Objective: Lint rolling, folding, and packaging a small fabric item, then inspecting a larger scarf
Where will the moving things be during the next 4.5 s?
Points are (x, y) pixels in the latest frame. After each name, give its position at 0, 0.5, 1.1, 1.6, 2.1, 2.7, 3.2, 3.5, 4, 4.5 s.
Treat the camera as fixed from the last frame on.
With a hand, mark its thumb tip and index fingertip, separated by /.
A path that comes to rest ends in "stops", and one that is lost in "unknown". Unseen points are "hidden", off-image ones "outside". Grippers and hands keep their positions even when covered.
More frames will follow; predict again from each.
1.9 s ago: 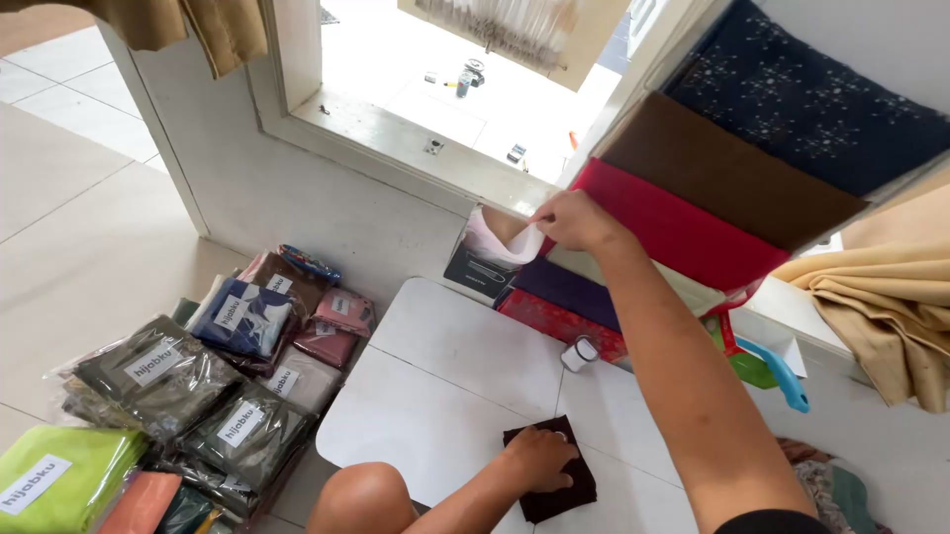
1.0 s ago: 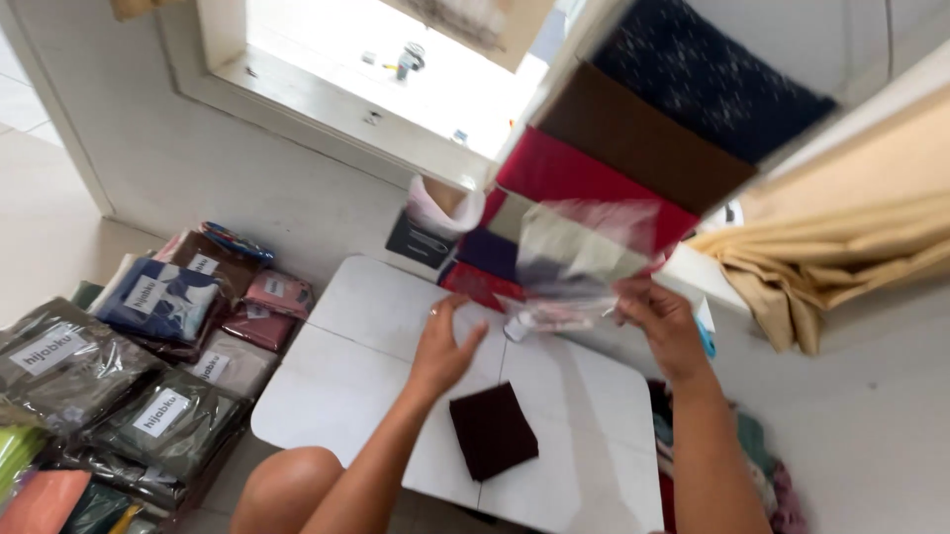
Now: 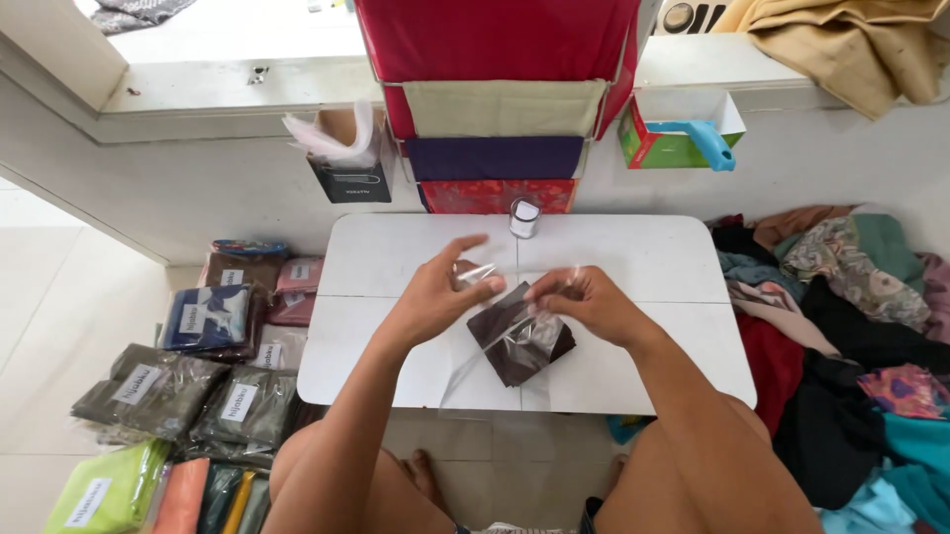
folded dark brown cloth: (521, 335) (521, 335) (521, 335) (521, 335) (514, 337) (568, 319) (561, 346) (546, 298) (539, 283) (541, 308)
clear plastic bag: (502, 337) (507, 321) (458, 270) (410, 252) (393, 310) (430, 302) stops
left hand: (502, 289)/(487, 241) (483, 297)/(486, 289) (432, 254)/(440, 258) (454, 286)/(455, 291) (436, 335)/(435, 329) (517, 321)/(501, 269) (548, 349)/(553, 335) (521, 299)/(526, 281) (517, 305)/(516, 283) (517, 316)/(517, 289)
right hand: (540, 305)/(528, 296) (540, 294)/(536, 284) (556, 302)/(575, 247) (526, 334)/(548, 301) (532, 339)/(547, 326) (590, 323)/(586, 309) (591, 338)/(578, 323) (668, 280)/(563, 276) (551, 307)/(558, 287) (569, 315)/(564, 287)

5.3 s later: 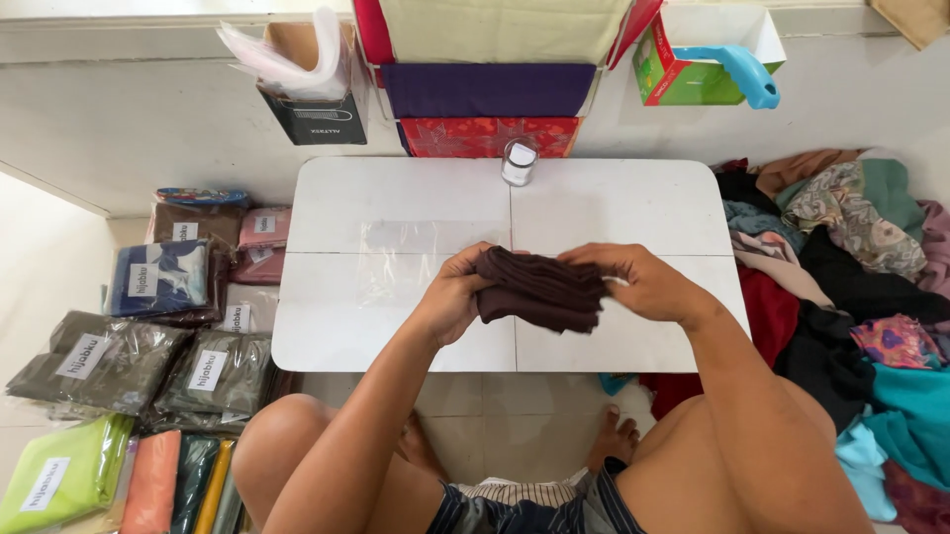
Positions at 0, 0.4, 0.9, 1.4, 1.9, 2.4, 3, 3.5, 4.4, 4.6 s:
folded dark brown cloth: (540, 289) (513, 283) (534, 292) (536, 299) (538, 301) (563, 268) (558, 292) (564, 285) (557, 283) (564, 257)
clear plastic bag: (420, 261) (420, 261) (420, 261) (420, 261) (420, 261) (420, 261) (457, 283) (468, 285) (504, 274) (517, 242)
left hand: (504, 269)/(511, 257) (491, 287)/(506, 266) (535, 289)/(520, 259) (534, 285)/(526, 269) (535, 287)/(527, 274) (483, 251)/(479, 232) (507, 301)/(507, 290) (505, 279)/(506, 272) (536, 281)/(536, 247) (497, 281)/(461, 285)
right hand: (607, 285)/(563, 269) (511, 325)/(525, 257) (550, 326)/(537, 293) (548, 343)/(550, 282) (550, 354)/(544, 287) (564, 276)/(564, 248) (560, 302)/(557, 276) (560, 292)/(564, 270) (551, 296)/(547, 254) (559, 270)/(571, 230)

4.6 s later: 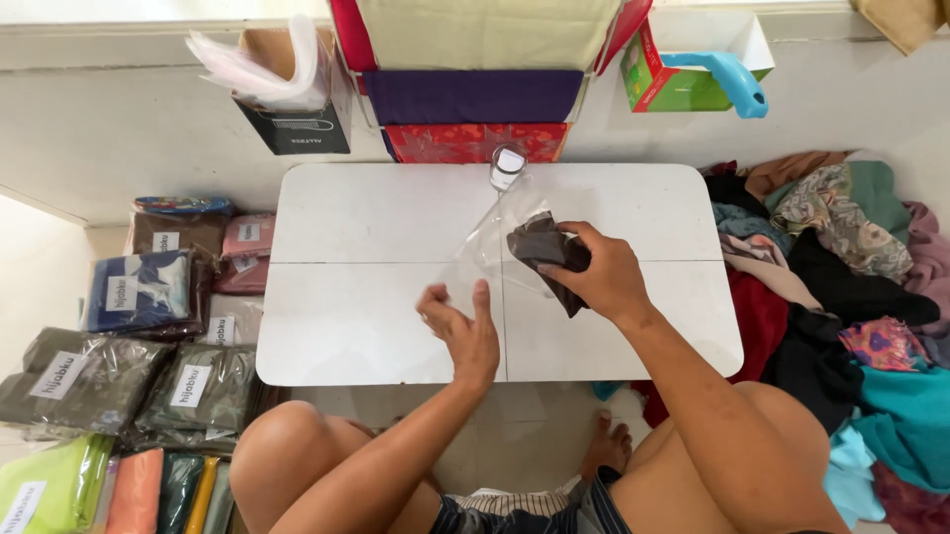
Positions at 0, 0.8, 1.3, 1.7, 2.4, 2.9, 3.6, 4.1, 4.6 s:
folded dark brown cloth: (551, 258) (532, 296) (538, 290) (527, 281) (532, 257) (509, 304) (501, 285) (501, 284) (502, 273)
clear plastic bag: (502, 245) (509, 273) (514, 269) (503, 264) (491, 251) (472, 289) (478, 279) (486, 287) (488, 279)
left hand: (483, 284)/(447, 287) (457, 269)/(512, 266) (472, 258)/(518, 256) (477, 257)/(508, 254) (484, 223)/(479, 227) (461, 243)/(481, 267) (424, 237)/(489, 244) (445, 256)/(520, 258) (436, 242)/(510, 242)
right hand: (546, 272)/(558, 230) (530, 294)/(543, 225) (561, 277)/(557, 225) (551, 261)/(558, 243) (541, 297)/(535, 267) (522, 337)/(508, 328) (511, 321)/(495, 279) (517, 303)/(491, 268) (530, 294)/(499, 271)

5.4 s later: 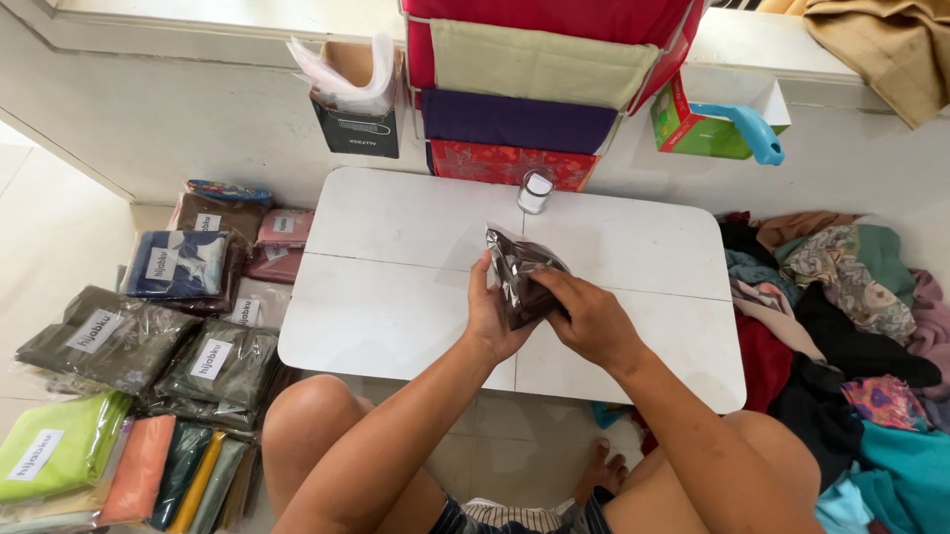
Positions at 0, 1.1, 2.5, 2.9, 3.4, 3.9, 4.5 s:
folded dark brown cloth: (525, 279) (587, 294) (549, 291) (511, 308) (564, 278) (563, 277) (558, 288)
clear plastic bag: (522, 276) (586, 293) (560, 279) (517, 279) (573, 240) (570, 239) (572, 250)
left hand: (477, 256)/(531, 260) (546, 285)/(552, 253) (532, 248)/(527, 249) (530, 245)/(509, 209) (543, 283)/(542, 258) (552, 256)/(543, 257) (544, 266)/(542, 256)
right hand: (547, 300)/(532, 272) (622, 300)/(638, 269) (610, 279)/(621, 235) (528, 322)/(525, 282) (564, 284)/(575, 254) (577, 270)/(587, 251) (560, 301)/(569, 260)

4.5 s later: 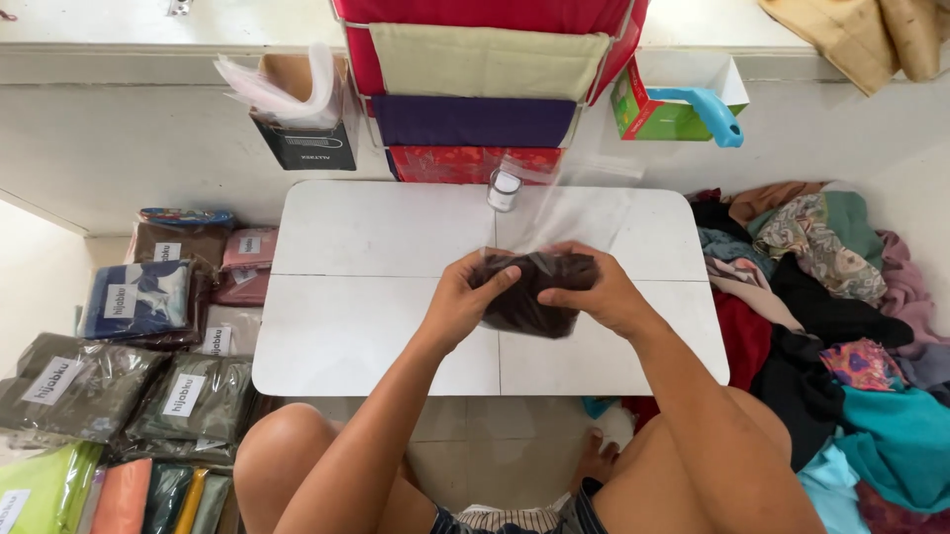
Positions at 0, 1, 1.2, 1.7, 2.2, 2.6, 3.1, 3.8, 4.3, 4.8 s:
folded dark brown cloth: (534, 292) (455, 301) stops
clear plastic bag: (546, 252) (490, 292) (490, 292) (490, 292) (490, 292) (490, 292) (490, 292) (496, 294) (493, 300) (492, 302)
white hijabku paper label: hidden hidden hidden hidden hidden (516, 225) (585, 240) (561, 258) (542, 267) (517, 279)
left hand: (518, 272)/(516, 261) (507, 301)/(474, 258) (516, 338)/(500, 284) (482, 297)/(476, 281) (525, 301)/(517, 284) (512, 222)/(517, 228) (503, 253)/(497, 235) (475, 282)/(472, 255) (474, 280)/(470, 267) (466, 275)/(468, 274)
right hand: (538, 305)/(544, 262) (553, 297)/(588, 292) (557, 291)/(568, 270) (529, 187)/(529, 179) (524, 191)/(523, 192) (521, 236)/(513, 235) (588, 243)/(593, 235) (571, 259)/(568, 256) (553, 264)/(548, 263) (550, 238)/(525, 270)

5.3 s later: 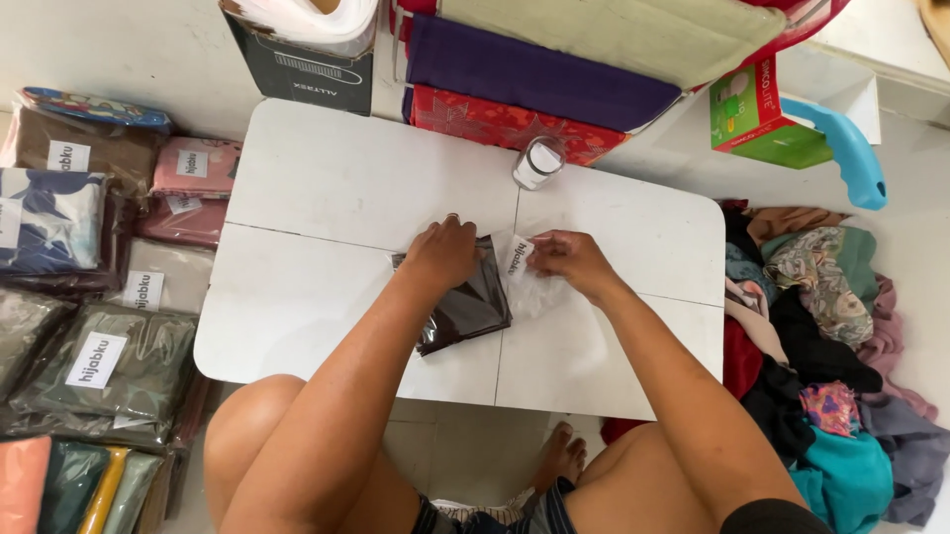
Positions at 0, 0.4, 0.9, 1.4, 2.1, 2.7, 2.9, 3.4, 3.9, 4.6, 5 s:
folded dark brown cloth: (453, 294) (460, 295) (503, 300) (546, 355) (554, 370) (542, 360) (536, 353) (525, 340) (550, 323) (571, 319) (548, 305)
clear plastic bag: (485, 286) (489, 281) (528, 271) (555, 309) (558, 321) (554, 316) (558, 309) (550, 295) (565, 285) (583, 256) (546, 268)
white hijabku paper label: (520, 257) (527, 261) (546, 253) (549, 290) (541, 304) (531, 309) (521, 321) (519, 314) (517, 294) (541, 290) (521, 289)
left hand: (470, 248)/(464, 244) (478, 247)/(464, 241) (511, 260)/(501, 236) (542, 291)/(533, 257) (552, 295)/(541, 260) (540, 297)/(535, 260) (525, 309)/(521, 265) (517, 315)/(515, 274) (502, 287)/(505, 259) (515, 280)/(516, 251) (501, 269)/(510, 246)
right hand: (531, 263)/(532, 244) (532, 271)/(531, 246) (566, 266)/(558, 250) (567, 294)/(562, 283) (545, 315)/(561, 313) (557, 320)/(563, 297) (619, 265)/(605, 251) (638, 237)/(632, 238) (656, 316)/(655, 238) (615, 308)/(631, 210) (571, 286)/(564, 254)

